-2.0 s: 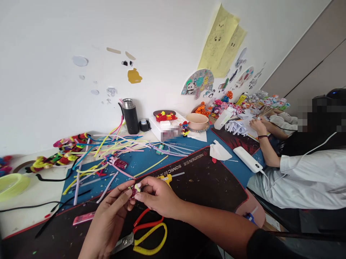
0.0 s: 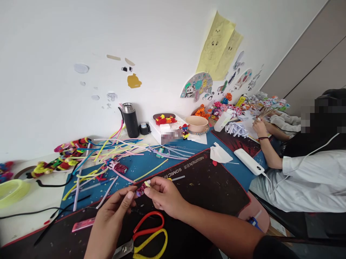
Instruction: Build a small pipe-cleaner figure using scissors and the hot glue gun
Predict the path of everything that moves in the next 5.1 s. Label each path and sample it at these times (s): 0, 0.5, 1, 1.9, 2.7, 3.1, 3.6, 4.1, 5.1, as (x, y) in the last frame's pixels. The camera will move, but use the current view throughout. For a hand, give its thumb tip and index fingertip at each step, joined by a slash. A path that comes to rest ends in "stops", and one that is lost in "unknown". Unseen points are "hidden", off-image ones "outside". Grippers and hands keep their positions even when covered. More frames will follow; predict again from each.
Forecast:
small magenta pipe-cleaner limb with cream and purple ends: (143, 189) (143, 190) (143, 191) (139, 193) (141, 198) (142, 199) (145, 195) stops
left hand: (134, 192)/(135, 188) (142, 197)/(140, 192) (143, 195)/(140, 195) (135, 196)/(134, 192) (135, 199)/(138, 193) (137, 199)/(141, 194) (141, 199)/(143, 193) (143, 199)/(143, 192) (142, 197)/(140, 196)
right hand: (143, 189)/(148, 190) (140, 193)/(146, 193) (140, 194)/(148, 195) (139, 198)/(141, 195) (148, 190)/(146, 194) (145, 197)/(148, 201) (150, 186)/(147, 193) (145, 196)/(145, 196) (142, 201)/(146, 199)

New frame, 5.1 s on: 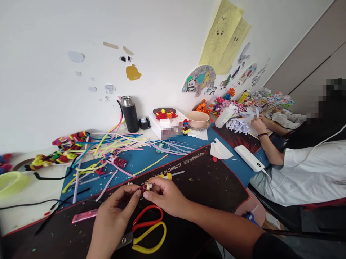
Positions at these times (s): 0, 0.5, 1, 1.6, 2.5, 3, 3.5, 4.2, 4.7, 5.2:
small magenta pipe-cleaner limb with cream and purple ends: (145, 188) (144, 188) (154, 180) (174, 181) (175, 184) (173, 185) (169, 187) (153, 186) (152, 186) (148, 190)
magenta pipe-cleaner doll with white face and dark hair: (116, 160) (116, 160) (116, 160) (130, 158) (145, 157) (145, 160) stops
left hand: (141, 191)/(139, 190) (140, 191)/(138, 189) (119, 179)/(120, 172) (117, 163)/(127, 161) (141, 164)/(150, 163) (139, 168)/(151, 163) (164, 191)/(163, 185) (154, 187)/(152, 186) (154, 187)/(150, 187) (148, 191)/(146, 190)
right hand: (141, 195)/(145, 193) (140, 195)/(144, 193) (149, 185)/(155, 186) (171, 184)/(172, 186) (175, 186)/(175, 189) (173, 187)/(172, 189) (168, 190)/(169, 191) (165, 193)/(164, 193) (164, 200)/(168, 186) (168, 195)/(167, 183)

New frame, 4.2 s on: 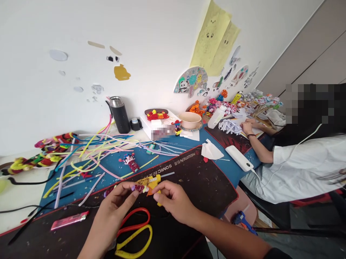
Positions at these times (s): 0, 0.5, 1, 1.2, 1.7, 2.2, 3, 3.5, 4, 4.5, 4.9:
small magenta pipe-cleaner limb with cream and purple ends: (139, 189) (138, 189) (133, 193) (145, 201) (152, 205) (132, 189) (126, 182) (125, 184) (124, 185) (123, 186) (120, 186)
yellow hot glue gun: (152, 183) (152, 183) (152, 183) (152, 184) (151, 183) (155, 173) (150, 171) (151, 172) (152, 175) (147, 180) (151, 175)
left hand: (140, 190)/(139, 189) (138, 190)/(136, 189) (132, 194)/(132, 193) (145, 200)/(144, 204) (152, 205)/(152, 207) (134, 191)/(134, 191) (125, 182)/(124, 181) stops
right hand: (151, 195)/(151, 196) (152, 203)/(157, 188) (157, 197)/(157, 185) (156, 196)/(157, 188) (155, 197)/(155, 193) (153, 190)/(152, 186) (152, 173)/(140, 185) (150, 175)/(140, 185) (152, 177)/(141, 189) (148, 181)/(139, 198) (144, 179)/(147, 192)

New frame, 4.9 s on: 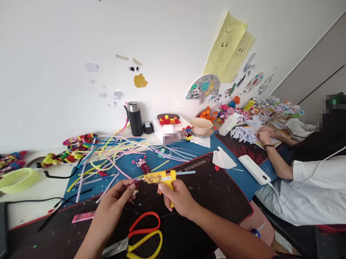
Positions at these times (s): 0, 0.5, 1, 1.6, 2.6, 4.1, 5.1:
right hand: (158, 183)/(159, 196) (154, 186)/(163, 201) (155, 186)/(165, 203) (154, 187)/(166, 204) stops

